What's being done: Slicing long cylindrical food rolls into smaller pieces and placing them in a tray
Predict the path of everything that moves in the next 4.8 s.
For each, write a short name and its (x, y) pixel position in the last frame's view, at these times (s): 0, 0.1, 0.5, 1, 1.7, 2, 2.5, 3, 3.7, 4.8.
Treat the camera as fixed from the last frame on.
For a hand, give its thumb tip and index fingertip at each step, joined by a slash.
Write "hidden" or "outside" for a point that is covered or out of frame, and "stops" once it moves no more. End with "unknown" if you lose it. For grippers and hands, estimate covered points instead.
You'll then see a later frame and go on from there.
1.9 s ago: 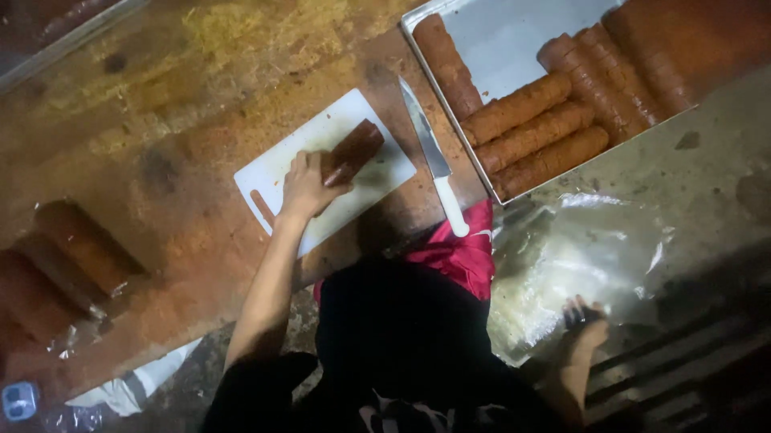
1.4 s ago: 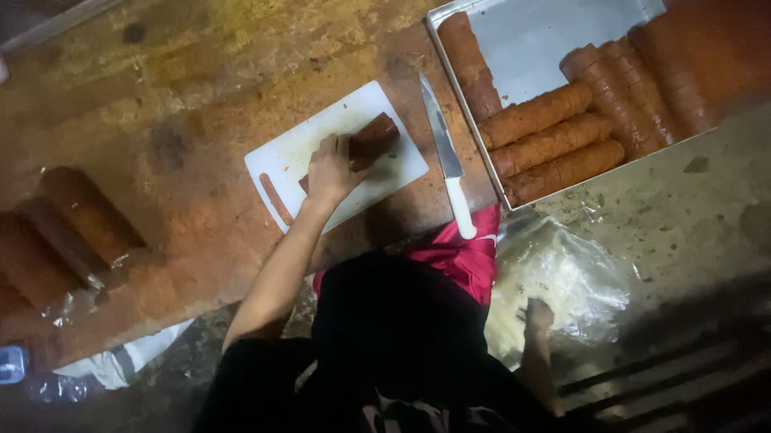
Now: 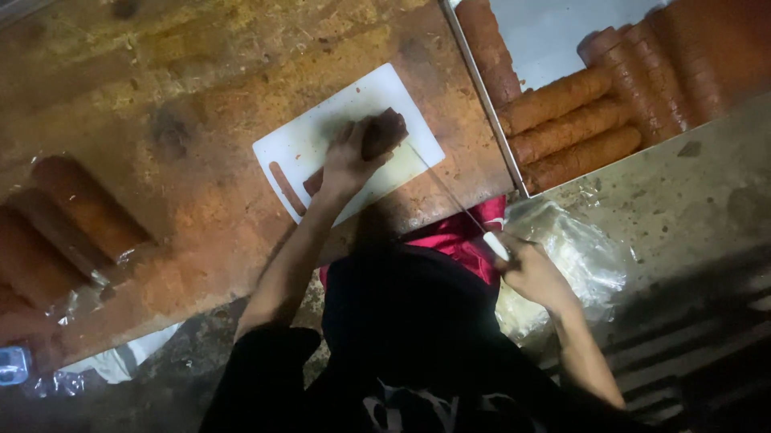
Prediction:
white-handled knife: (467, 214) (463, 218) (477, 206) (453, 213) (469, 195) (455, 196) (432, 197) (396, 132) (422, 190) (417, 203)
left hand: (388, 157)/(371, 119) (392, 157)/(371, 119) (393, 156)/(375, 127) (395, 164)/(380, 133) (400, 157)/(387, 127) (405, 154)/(403, 130) (406, 156)/(401, 141) (401, 156)/(397, 138) (398, 163)/(385, 139) (389, 159)/(384, 141)
right hand: (493, 262)/(484, 241) (489, 264)/(480, 249) (495, 257)/(491, 246) (485, 268)/(473, 246) (481, 234)/(482, 206) (467, 242)/(466, 206) (452, 250)/(443, 217) (410, 178)/(401, 143) (438, 236)/(430, 199) (427, 246)/(423, 208)

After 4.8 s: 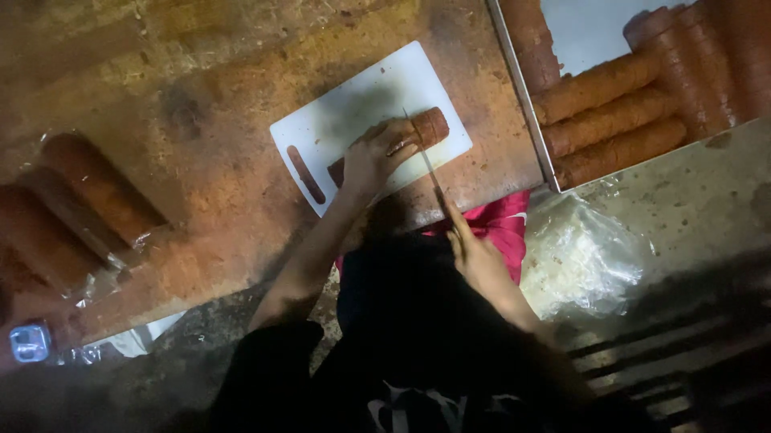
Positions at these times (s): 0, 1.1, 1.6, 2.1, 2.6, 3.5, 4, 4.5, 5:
white-handled knife: (441, 192) (397, 128) (434, 202) (431, 195) (382, 124) (418, 214) (375, 137) (416, 215) (394, 202)
left hand: (415, 146)/(410, 127) (402, 154)/(400, 135) (407, 155)/(404, 133) (399, 161)/(394, 140) (396, 161)/(390, 141) (387, 172)/(382, 152) (385, 167)/(379, 148) (380, 182)/(370, 146) (378, 175)/(372, 158)
right hand: (451, 240)/(449, 200) (407, 169)/(400, 132) (450, 258)/(445, 215) (450, 259)/(444, 217) (395, 172)/(392, 137) (435, 272)/(428, 227) (383, 177)/(378, 140) (434, 273)/(430, 231) (406, 261)/(397, 218)

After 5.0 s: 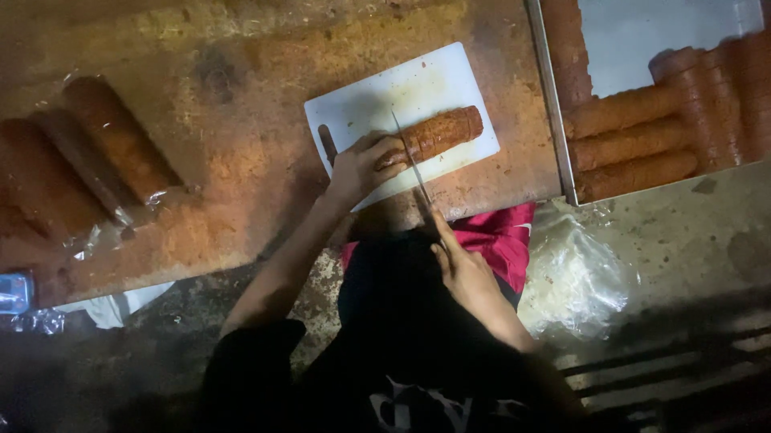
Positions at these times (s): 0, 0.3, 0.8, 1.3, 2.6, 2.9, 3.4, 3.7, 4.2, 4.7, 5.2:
brown cylindrical food roll: (417, 142) (417, 142) (419, 142) (417, 142) (415, 142) (414, 142) (420, 139) (421, 144) (427, 140) (626, 23) (580, 49)
white-handled knife: (425, 191) (398, 137) (434, 214) (395, 159) (371, 149) (396, 197) (517, 146) (510, 124) (508, 131) stops
left hand: (407, 165)/(405, 147) (407, 164)/(399, 146) (397, 176)/(391, 141) (389, 174)/(390, 154) (374, 173)/(373, 158) (379, 170)/(370, 156) (379, 179)/(366, 142) (378, 182)/(369, 143) (412, 177)/(410, 122) outside (551, 26)/(588, 3)
right hand: (430, 250)/(426, 207) (403, 182)/(399, 139) (451, 272)/(443, 230) (402, 214)/(399, 174) (387, 201)/(381, 164) (403, 241)/(399, 217) (503, 208)/(527, 165) (513, 173)/(513, 146) (449, 153)/(455, 104) (611, 101)/(681, 57) (573, 118)/(611, 79)

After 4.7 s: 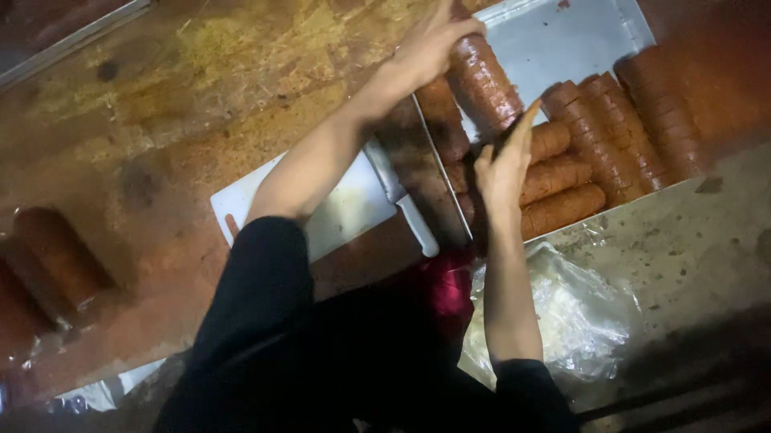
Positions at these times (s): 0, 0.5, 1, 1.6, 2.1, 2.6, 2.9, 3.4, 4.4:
brown cylindrical food roll: (482, 79) (470, 101) (449, 118) stops
brown cylindrical food roll: (63, 255) (63, 255) (63, 255) (91, 245) (270, 212) (300, 199) (293, 202) (318, 196) (313, 211)
clear plastic wrapper sheet: (66, 257) (66, 257) (66, 257) (98, 248) (279, 215) (354, 229) (576, 220) (553, 325) (531, 344)
left hand: (462, 46)/(485, 36) (447, 81)/(477, 54) (142, 225)/(107, 217) (146, 262)/(75, 249) (287, 253)/(267, 211) (289, 199)/(331, 202) (300, 230)/(309, 179) (346, 203)/(319, 174) (350, 213)/(341, 178)
right hand: (492, 152)/(539, 103) (475, 168)/(501, 125) (380, 279)/(373, 282) (289, 296)/(285, 290) (322, 218)/(322, 220) (423, 190)/(421, 192) (596, 293)/(603, 289) (559, 342)/(560, 338) (404, 238)/(415, 200)

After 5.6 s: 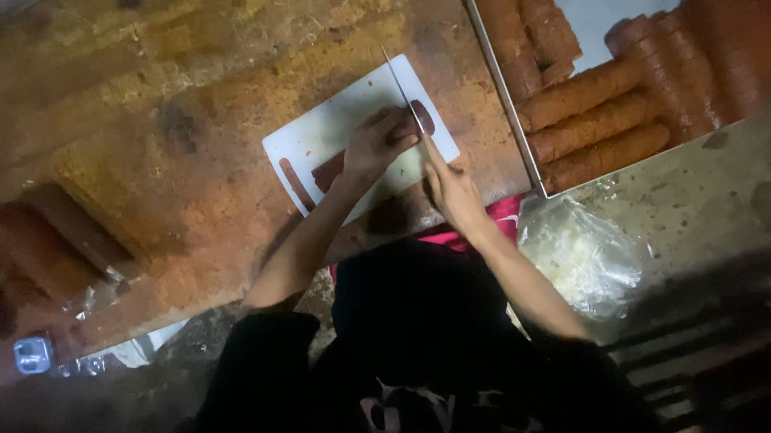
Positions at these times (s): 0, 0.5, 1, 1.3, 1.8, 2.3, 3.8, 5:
white-handled knife: (420, 126) (430, 156) (410, 124) (439, 184) (427, 171) (396, 117) (414, 173) (409, 185)
left hand: (420, 137)/(409, 117) (417, 130)/(411, 117) (417, 134)/(411, 119) (402, 150)/(396, 122) (406, 144)/(398, 124) (406, 141)/(397, 123) (400, 147)/(387, 125) (395, 154)/(385, 134)
right hand: (430, 169)/(423, 137) (445, 211)/(441, 180) (425, 176)/(420, 144) (450, 227)/(446, 192) (447, 231)/(441, 195) (406, 163)/(403, 125) (432, 233)/(427, 200) (417, 231)/(418, 202)

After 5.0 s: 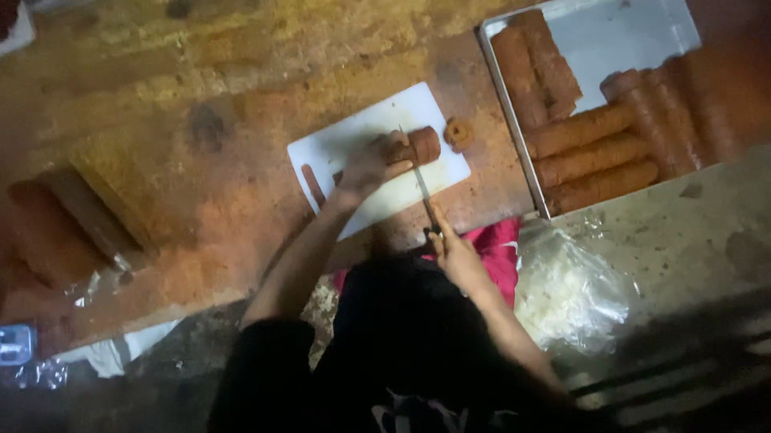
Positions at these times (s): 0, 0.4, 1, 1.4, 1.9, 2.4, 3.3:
white-handled knife: (425, 192) (429, 186) (392, 130) (400, 143) (418, 187) (416, 192) (390, 150)
left hand: (414, 163)/(406, 143) (403, 165)/(394, 144) (404, 158)/(399, 143) (402, 158)/(396, 139) (404, 160)/(395, 141) (394, 170)/(384, 148) (391, 165)/(385, 147)
right hand: (428, 239)/(431, 211) (440, 247)/(438, 210) (402, 178)/(401, 147) (409, 197)/(410, 159) (421, 233)/(419, 194) (435, 250)/(428, 214) (402, 204)/(400, 166)

